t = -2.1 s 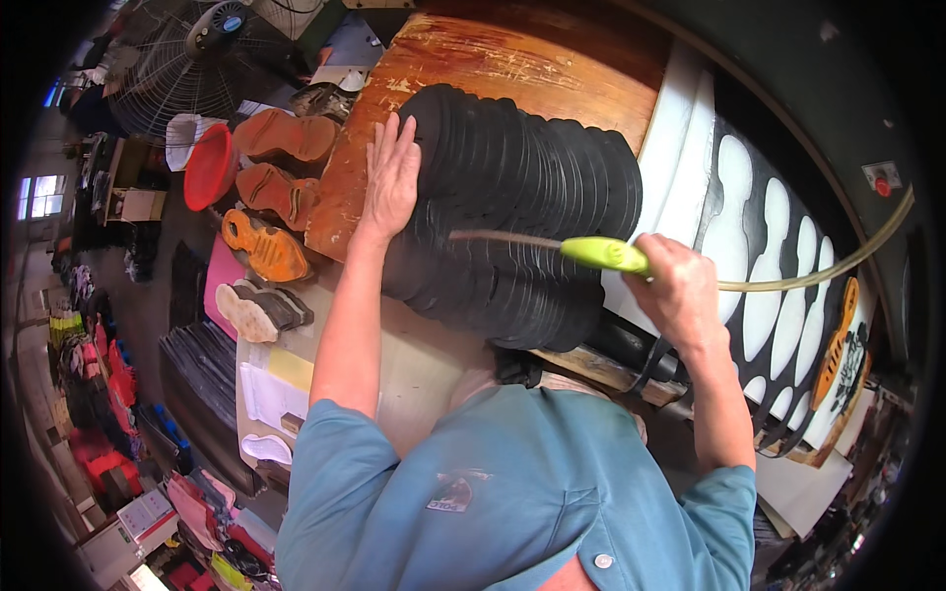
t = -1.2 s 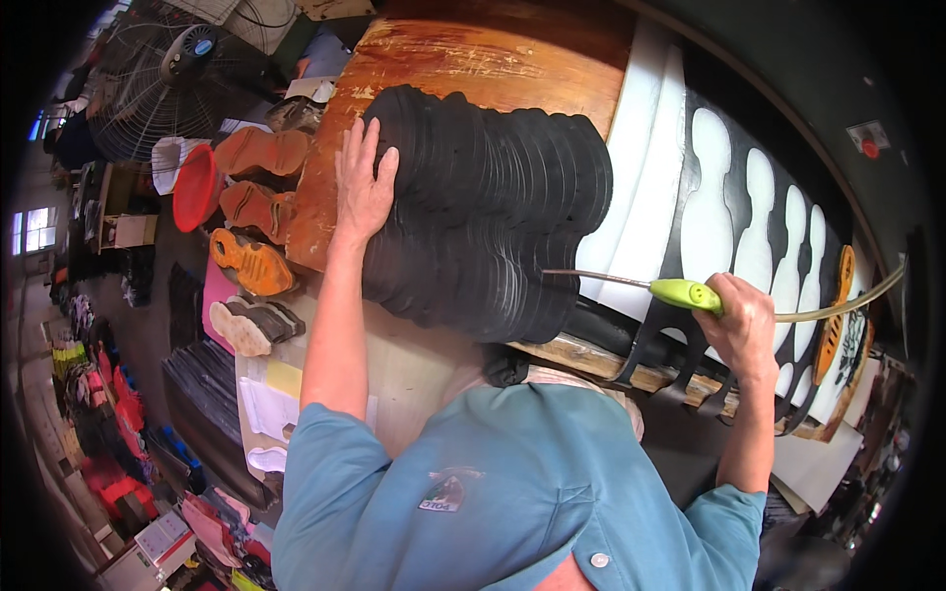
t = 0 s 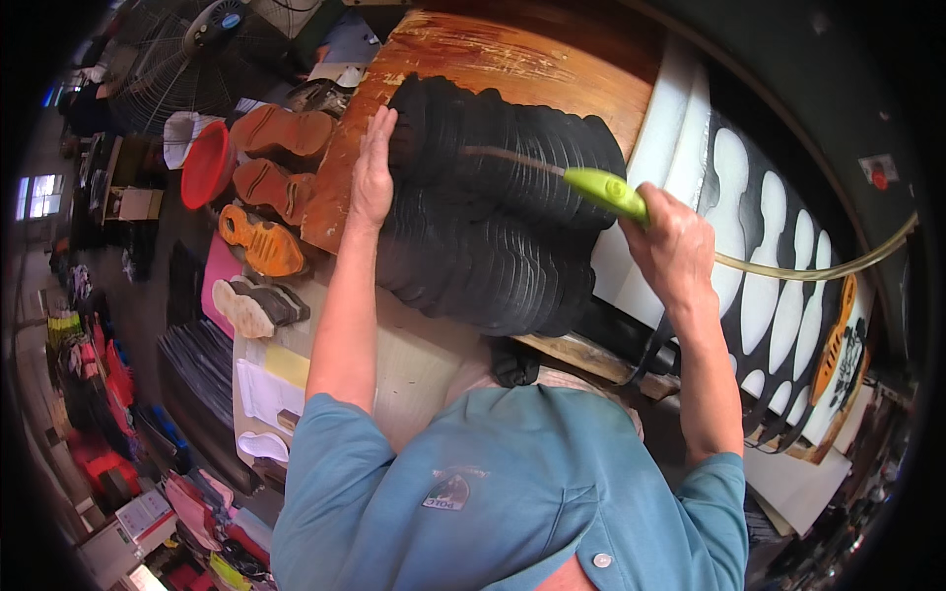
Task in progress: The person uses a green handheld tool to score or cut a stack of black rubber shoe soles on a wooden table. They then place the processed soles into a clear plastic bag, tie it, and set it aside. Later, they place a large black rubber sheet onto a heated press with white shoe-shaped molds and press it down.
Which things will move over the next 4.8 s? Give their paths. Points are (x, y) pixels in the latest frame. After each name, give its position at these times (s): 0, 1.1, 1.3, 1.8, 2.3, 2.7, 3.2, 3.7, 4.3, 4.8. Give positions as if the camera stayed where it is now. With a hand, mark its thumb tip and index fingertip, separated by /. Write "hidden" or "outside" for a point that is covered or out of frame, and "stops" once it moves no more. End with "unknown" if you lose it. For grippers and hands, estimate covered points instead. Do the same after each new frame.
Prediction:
green air blow gun with metal nozzle: (605, 191) (643, 279) (669, 303) (717, 313) (747, 268) (642, 250) (621, 148) (623, 226) (664, 302) (733, 263)
left hand: (383, 135)/(394, 111) (405, 132)/(397, 111) (411, 133)/(399, 111) (413, 135)/(397, 111) (412, 135)/(396, 112) (394, 130)/(397, 110) (406, 139)/(397, 111) stops
right hand: (627, 216)/(641, 207) (670, 288)/(679, 276) (691, 303)/(702, 294) (731, 324)/(742, 316) (758, 290)/(771, 287) (662, 267)/(674, 259) (637, 172)/(650, 165) (644, 245)/(655, 233) (681, 308)/(694, 299) (742, 285)/(752, 278)

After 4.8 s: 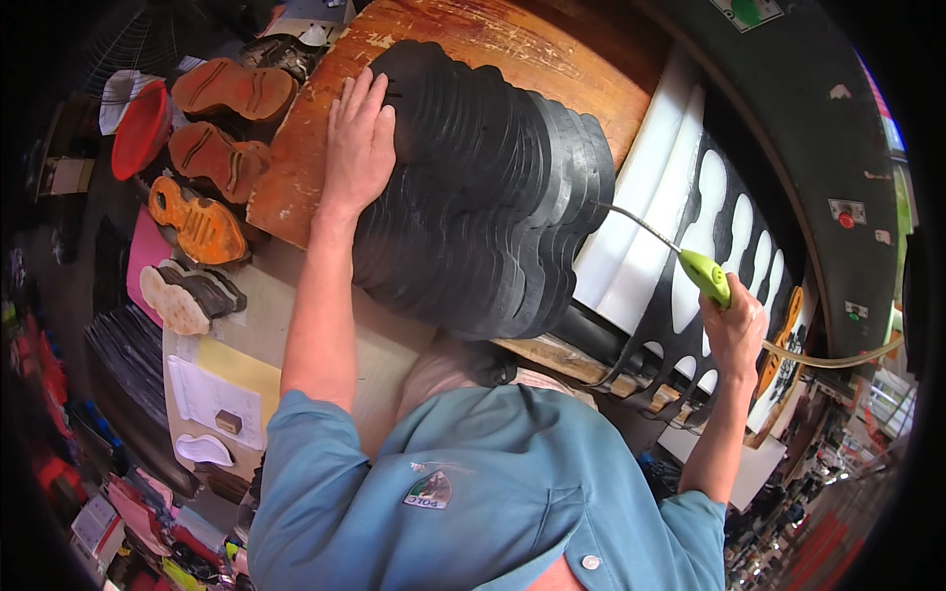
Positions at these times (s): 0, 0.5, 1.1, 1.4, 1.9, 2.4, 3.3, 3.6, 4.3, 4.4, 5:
green air blow gun with metal nozzle: (704, 275) (699, 306) (636, 203) (590, 191) (578, 144) (583, 137) (559, 259) (618, 239) hidden hidden hidden
left hand: (387, 109)/(381, 75) (381, 112)/(376, 79) (371, 124)/(366, 90) (357, 126)/(353, 92) (344, 127)/(339, 93) (346, 128)/(341, 94) (344, 131)/(337, 99) (343, 134)/(331, 101) (346, 136)/(334, 104) (346, 135)/(334, 102) (348, 128)/(337, 94)
right hand: (710, 296)/(721, 291) (706, 319)/(719, 316) (640, 234)/(655, 228) (612, 212)/(627, 200) (599, 176)/(610, 162) (599, 173)/(612, 159) (591, 271)/(597, 257) (640, 253)/(657, 247) unknown

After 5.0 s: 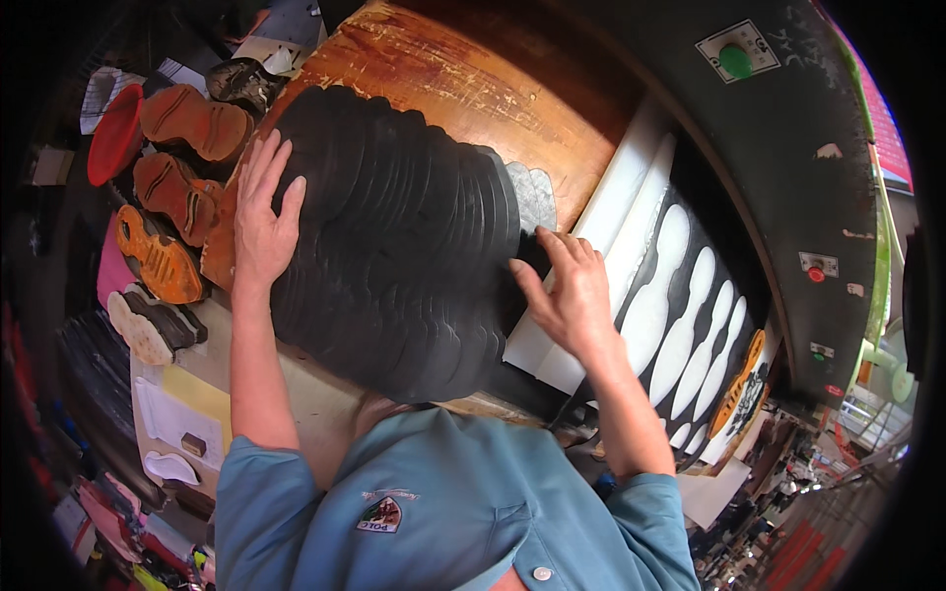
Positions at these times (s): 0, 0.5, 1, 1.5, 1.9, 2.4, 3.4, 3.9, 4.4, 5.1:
stack of black rubber soles: (399, 248) (397, 244) (404, 242) (388, 242) (331, 222) (374, 214) (379, 204) (366, 229) (364, 240) (376, 236)
left hand: (297, 180)/(288, 142) (302, 179)/(292, 142) (304, 178)/(293, 141) (294, 177)/(287, 141) (275, 169)/(277, 135) (295, 220)/(317, 174) (398, 261)/(390, 138) (420, 276)/(409, 161) (429, 272)/(430, 172) (414, 287)/(407, 169)
right hand: (521, 267)/(545, 231) (516, 224)/(563, 193) (516, 201)/(540, 201) (437, 296)/(446, 236) (316, 242)/(332, 180) (395, 270)/(390, 225) (547, 177)/(530, 149) (495, 182)/(501, 136) (487, 194)/(463, 177) (510, 190)/(485, 194)

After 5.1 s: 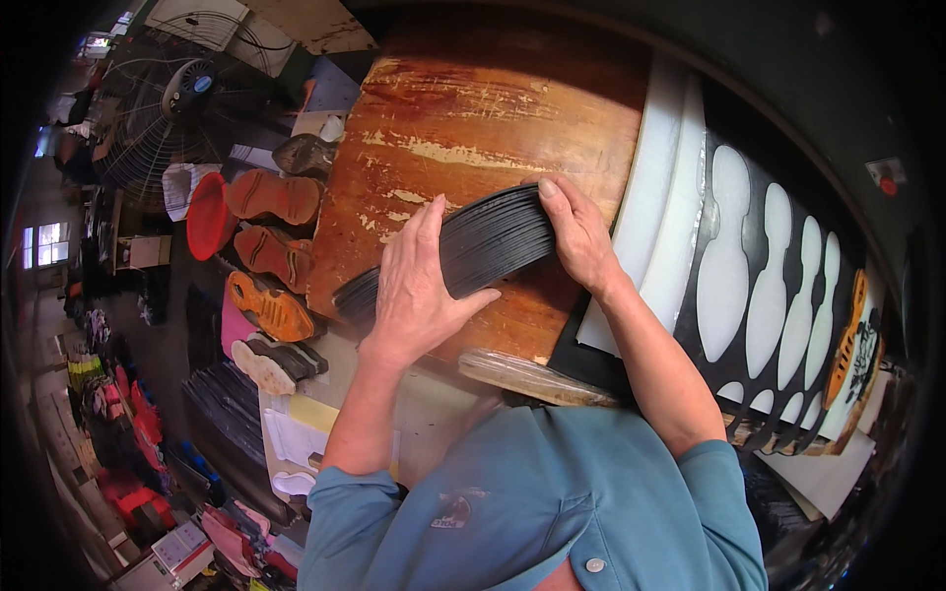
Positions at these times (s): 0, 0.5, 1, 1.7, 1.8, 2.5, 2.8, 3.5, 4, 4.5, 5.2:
green air blow gun with metal nozzle: hidden hidden hidden (748, 207) (735, 212) (658, 263) (647, 245) (711, 247) (684, 258) (574, 260) (748, 256)
stack of black rubber soles: (448, 254) (460, 258) (454, 256) (450, 269) (450, 272) (450, 282) (448, 278) (445, 264) (447, 272) stops
left hand: (484, 291)/(441, 193) (477, 296)/(430, 210) (485, 294)/(428, 196) (497, 299)/(434, 199) (498, 300)/(435, 201) (479, 284)/(445, 197) (484, 277)/(447, 196) (490, 294)/(438, 195) (472, 277)/(449, 200) (485, 280)/(460, 211) (502, 288)/(458, 214)
right hand: (541, 184)/(531, 194) (554, 168)/(561, 132) unknown

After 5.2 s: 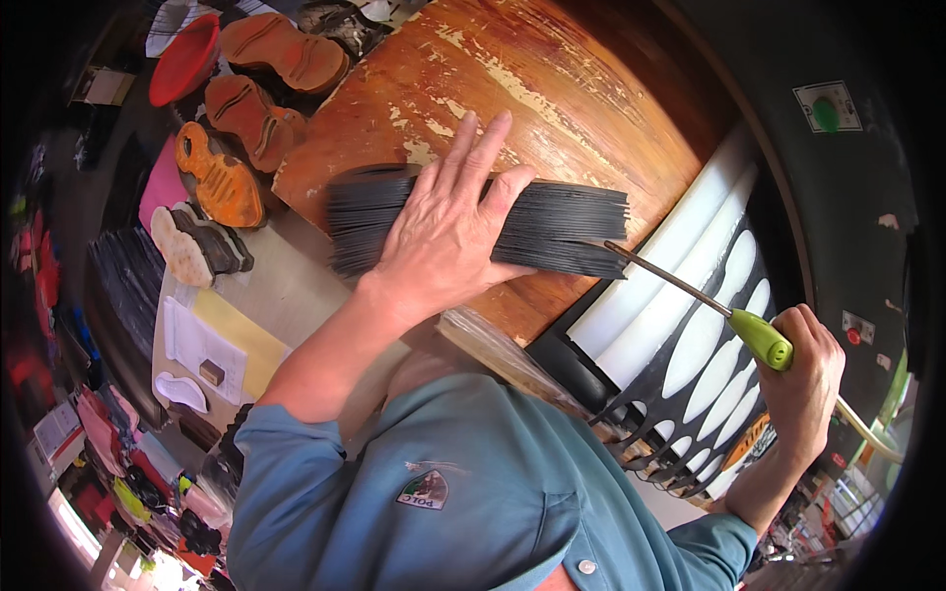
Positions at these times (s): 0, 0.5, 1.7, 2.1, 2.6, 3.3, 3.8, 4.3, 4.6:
green air blow gun with metal nozzle: (760, 338) (768, 327) (760, 302) hidden hidden hidden hidden hidden hidden
stack of black rubber soles: (477, 225) (481, 222) (484, 219) (486, 218) (491, 215) (477, 132) (494, 181) (524, 182) (526, 183)
left hand: (521, 257)/(529, 164) (521, 259)/(531, 167) (510, 262)/(518, 172) (509, 265)/(519, 180) (521, 257)/(524, 168) (388, 203)/(431, 105) (425, 225)/(415, 93) (451, 212)/(464, 96) (452, 208)/(465, 111)
right hand: (770, 344)/(783, 343) (766, 340)/(786, 340) (766, 313)/(781, 309) unknown

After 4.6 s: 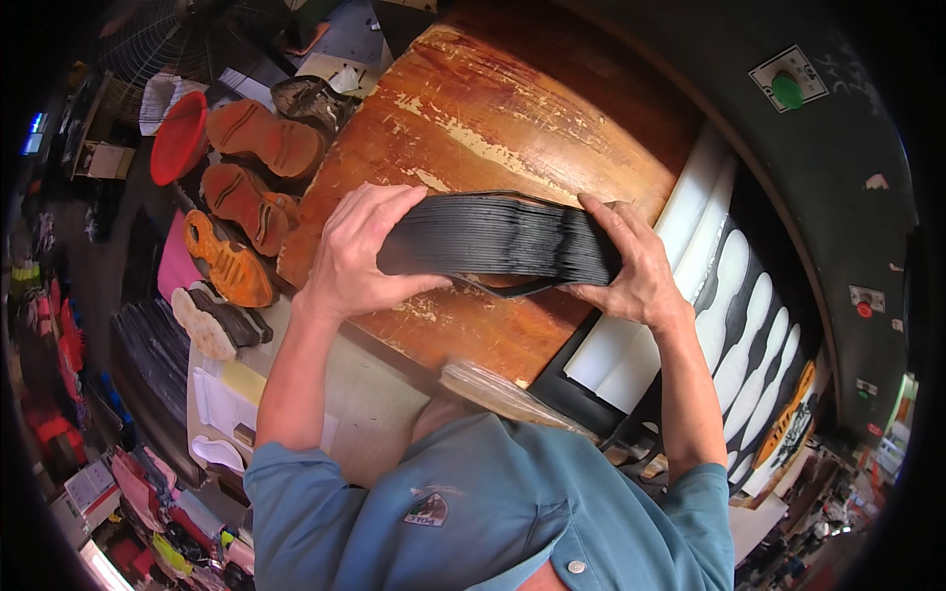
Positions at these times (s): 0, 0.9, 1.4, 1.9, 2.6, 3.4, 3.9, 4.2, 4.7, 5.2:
stack of black rubber soles: (498, 241) (463, 266) (445, 281) (383, 507) (322, 562) (302, 542) (309, 528) stops
left hand: (435, 275)/(425, 188) (466, 307)/(440, 202) (465, 279)/(444, 189) (380, 457)/(353, 364) (302, 543)/(293, 517) (300, 520)/(298, 502) (320, 518)/(321, 493) (318, 533)/(319, 505) (338, 534)/(342, 510) (298, 567)/(283, 555)
right hand: (571, 293)/(584, 191) (497, 289)/(504, 169) (493, 277)/(497, 188) (450, 457)/(433, 362) (330, 538)/(330, 507) (316, 528)/(320, 490) (327, 513)/(339, 484) (328, 512)/(334, 481) (325, 525)/(339, 488) (398, 424)/(374, 414)

